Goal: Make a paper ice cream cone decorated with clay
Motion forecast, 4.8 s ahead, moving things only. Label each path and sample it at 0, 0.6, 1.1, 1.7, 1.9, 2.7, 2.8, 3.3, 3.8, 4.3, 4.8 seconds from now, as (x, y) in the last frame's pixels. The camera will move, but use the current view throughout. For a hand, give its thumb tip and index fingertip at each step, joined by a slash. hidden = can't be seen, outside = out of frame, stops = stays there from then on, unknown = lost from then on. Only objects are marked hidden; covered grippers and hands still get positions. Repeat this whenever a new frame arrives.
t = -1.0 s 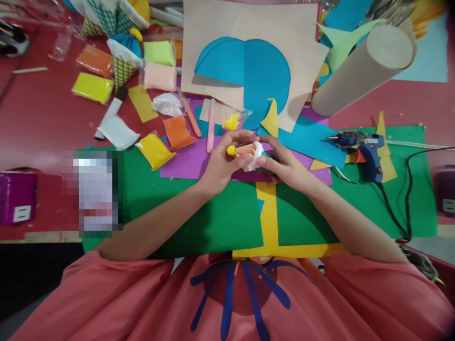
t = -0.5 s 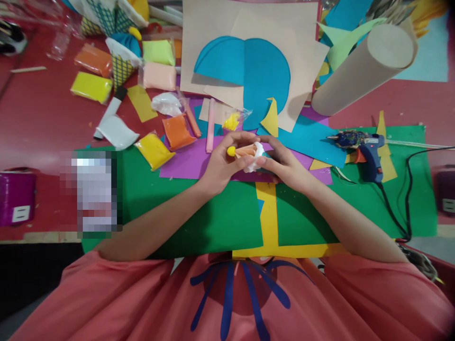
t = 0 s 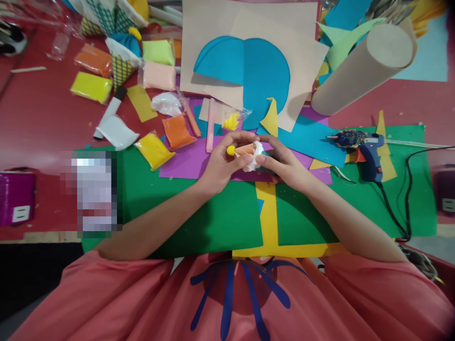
left hand: (252, 156)/(252, 138) (252, 154)/(251, 137) (249, 152)/(248, 136) (243, 147)/(242, 126) (245, 148)/(243, 125) (252, 158)/(249, 133) (252, 158)/(248, 133) (251, 156)/(247, 133) (251, 151)/(248, 133) (246, 147)/(244, 129) (228, 139)/(241, 126)
right hand: (251, 155)/(251, 141) (253, 155)/(251, 141) (253, 153)/(251, 141) (254, 156)/(253, 134) (251, 159)/(254, 133) (251, 158)/(251, 135) (251, 157)/(251, 136) (252, 157)/(253, 136) (252, 156)/(252, 135) (254, 159)/(250, 136) (244, 177)/(239, 147)

